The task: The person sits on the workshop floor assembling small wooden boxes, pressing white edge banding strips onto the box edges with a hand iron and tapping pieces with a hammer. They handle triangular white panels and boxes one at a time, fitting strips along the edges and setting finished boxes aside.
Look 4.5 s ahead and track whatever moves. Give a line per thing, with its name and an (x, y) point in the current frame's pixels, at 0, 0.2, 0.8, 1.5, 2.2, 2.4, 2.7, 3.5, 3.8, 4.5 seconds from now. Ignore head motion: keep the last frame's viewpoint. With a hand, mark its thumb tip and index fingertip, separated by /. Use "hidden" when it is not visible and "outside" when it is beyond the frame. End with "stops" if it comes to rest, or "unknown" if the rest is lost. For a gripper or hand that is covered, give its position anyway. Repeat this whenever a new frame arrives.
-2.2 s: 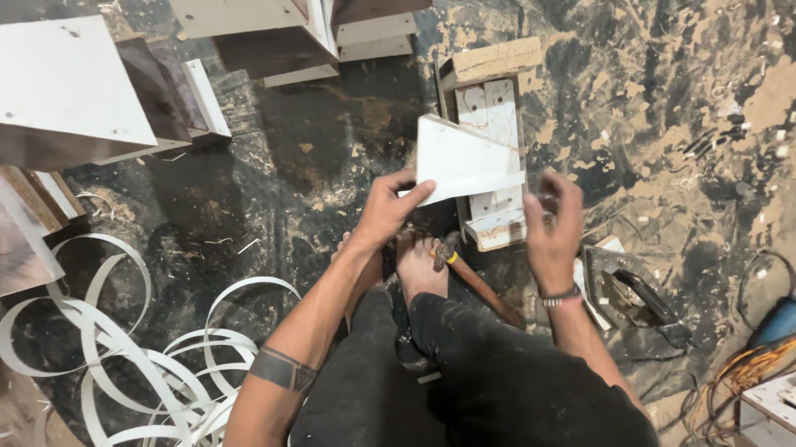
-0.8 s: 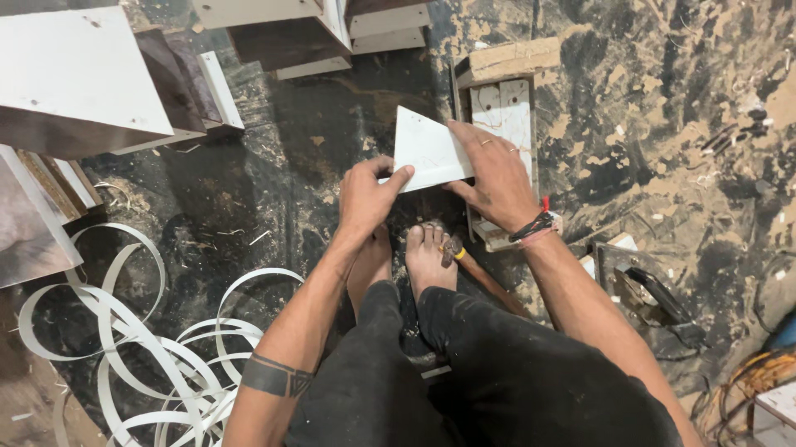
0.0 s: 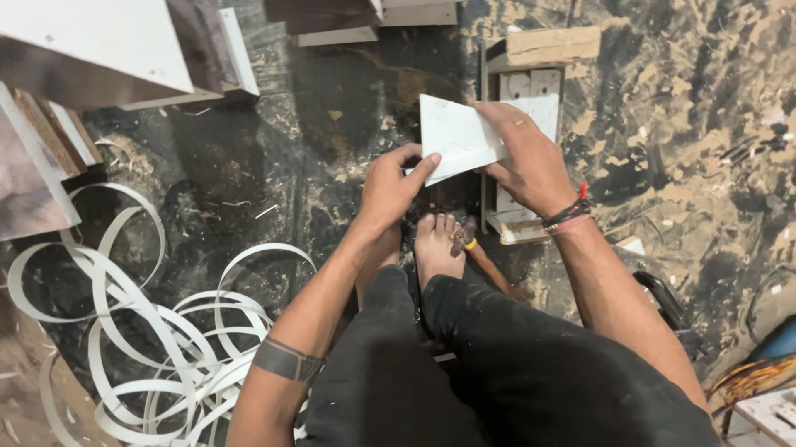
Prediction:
white trapezoid wooden box: (456, 135) (451, 132) (430, 127) (445, 134) (469, 142) stops
short white edge banding strip: (463, 163) (454, 165) (442, 143) (455, 157) (482, 166) (483, 167) (482, 166) (490, 165) stops
wooden-handled hammer: (485, 263) (485, 263) (485, 263) (485, 263) (485, 263) (485, 263) (485, 263) (481, 273) (498, 285) (530, 311)
left hand: (433, 159)/(427, 153) (420, 190)/(412, 158) (398, 203)/(389, 172) (422, 176)/(421, 135) (448, 195)/(454, 180) (449, 199)/(458, 184) (453, 197)/(460, 182) stops
right hand: (482, 166)/(480, 104) (478, 167)/(473, 105) (458, 162)/(459, 101) (468, 178)/(477, 111) (496, 176)/(497, 151) (501, 176)/(503, 155) (499, 175)/(507, 147) (487, 296)/(495, 277) (495, 304)/(510, 285) (506, 206)/(525, 160)

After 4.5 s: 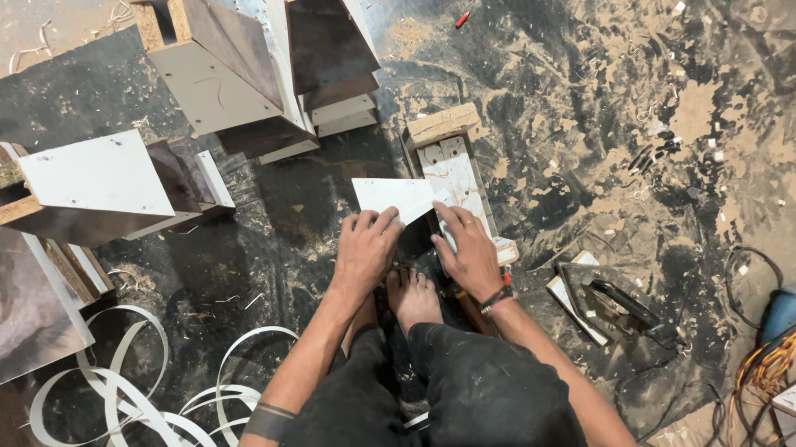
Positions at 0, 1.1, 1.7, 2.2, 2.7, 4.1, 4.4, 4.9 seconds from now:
left hand: (392, 238)/(399, 224) (376, 253)/(378, 238) (373, 253)/(368, 239) (399, 236)/(393, 230) (397, 232)/(392, 231) (391, 241)/(397, 225) stops
right hand: (436, 238)/(438, 202) (434, 228)/(436, 197) (432, 229)/(435, 199) (432, 233)/(434, 200) (431, 230)/(436, 196) (428, 253)/(410, 213) (424, 255)/(406, 215) (424, 256)/(405, 218)

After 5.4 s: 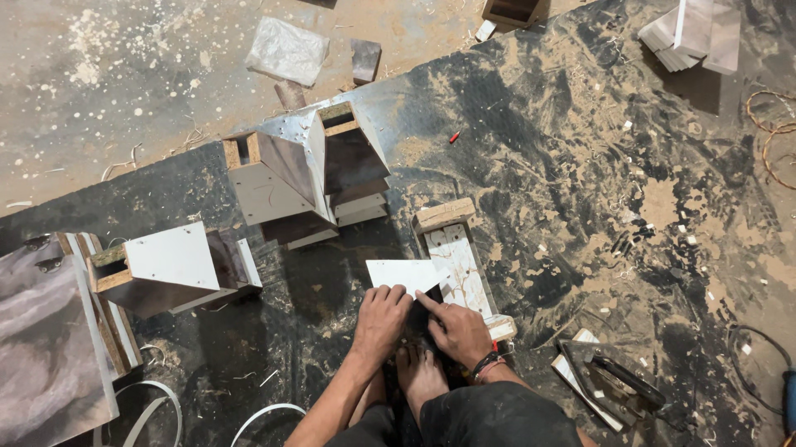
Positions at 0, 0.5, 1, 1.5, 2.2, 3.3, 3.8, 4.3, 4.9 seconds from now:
right hand: (431, 321)/(417, 289) (433, 320)/(419, 288) (439, 311)/(434, 276) (441, 302)/(441, 275) (441, 304)/(440, 274) (442, 294)/(456, 265) (443, 291)/(452, 264) (437, 302)/(438, 269) (443, 294)/(452, 266)

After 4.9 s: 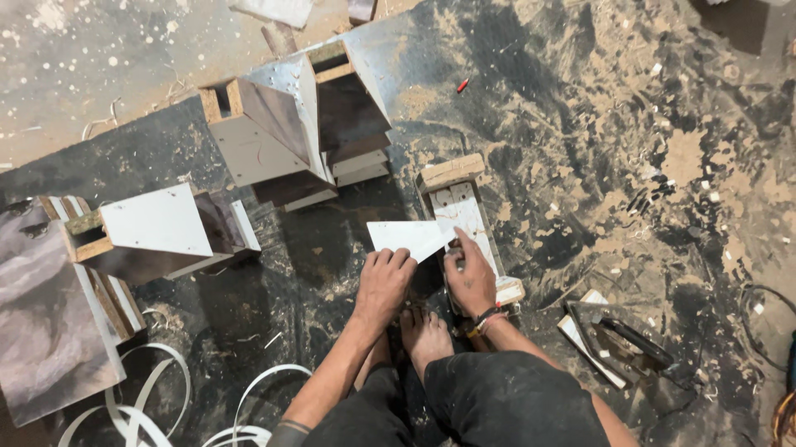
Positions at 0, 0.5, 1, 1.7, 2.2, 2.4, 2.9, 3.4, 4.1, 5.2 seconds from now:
old black-handled clothes iron: (622, 343) (622, 343) (622, 343) (622, 343) (622, 343) (622, 343) (622, 343) (622, 343) (622, 343) (606, 344)
right hand: (448, 257)/(457, 227) (444, 264)/(445, 233) (442, 263)/(453, 228) (442, 268)/(454, 230) (444, 263)/(460, 223) (447, 263)/(461, 225) (444, 266)/(449, 230) (440, 264)/(444, 226) (441, 258)/(448, 229) (607, 318)/(610, 316)

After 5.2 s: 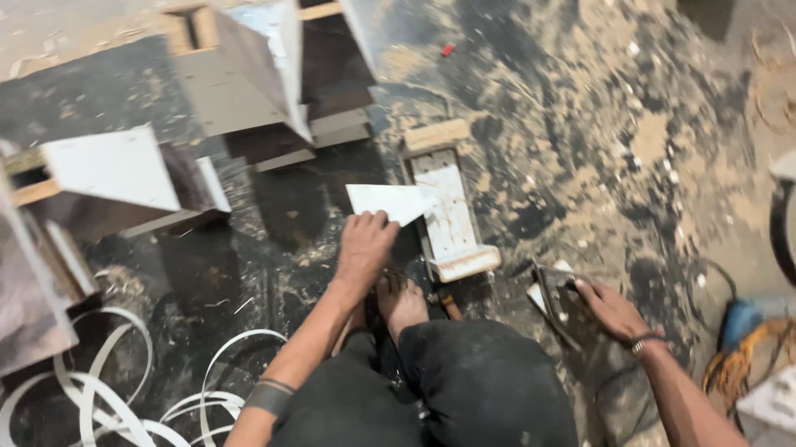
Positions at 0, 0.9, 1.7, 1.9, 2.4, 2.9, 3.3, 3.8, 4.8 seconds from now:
white trapezoid wooden box: (386, 202) (374, 199) (358, 211) stops
short white edge banding strip: (409, 214) (388, 220) (361, 241) (362, 244) (362, 243) (365, 245) (361, 247) (361, 255) (374, 239)
old black-handled clothes iron: (575, 305) (421, 204) (391, 221) (390, 224) (381, 227) (381, 229) (380, 230) (379, 230) (408, 213)
left hand: (387, 238)/(394, 226) (378, 235)/(380, 229) (361, 248)/(353, 235) (353, 244)/(351, 238) (356, 245)/(355, 244) (361, 243)/(360, 244) (357, 246)/(358, 247) (356, 262)/(356, 255) (360, 245)/(356, 240)
right hand: (578, 281)/(578, 280) (411, 161)/(430, 188) (379, 179)/(399, 198) (374, 182)/(392, 197) (367, 186)/(389, 202) (366, 187)/(386, 201) (364, 189)/(385, 199) (365, 189)/(389, 203) (396, 165)/(409, 184)

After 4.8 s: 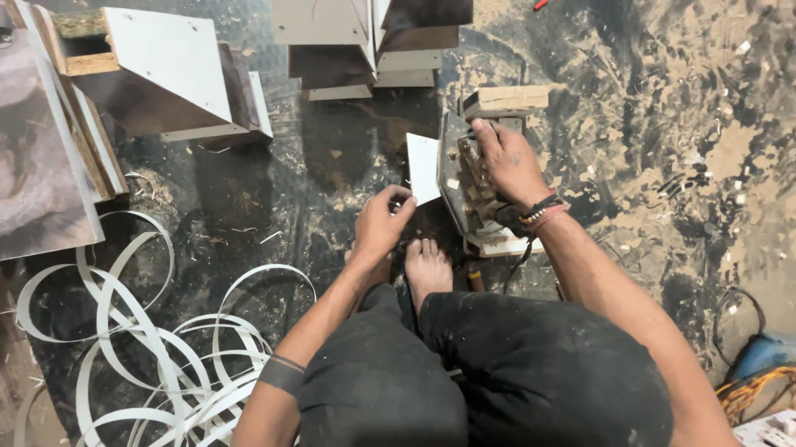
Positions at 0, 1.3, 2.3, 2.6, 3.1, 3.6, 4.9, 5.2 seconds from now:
short white edge banding strip: (428, 197) (458, 185) (431, 193) (428, 187) (430, 186) (437, 187) stops
old black-handled clothes iron: (479, 178) (613, 290) (602, 269) stops
right hand: (478, 122)/(482, 147) (624, 246)/(620, 260) (419, 151)/(425, 122) (408, 145)/(416, 115) (410, 136)/(425, 104) (435, 142)/(441, 109) (481, 173)/(483, 174) (472, 182)/(480, 182)

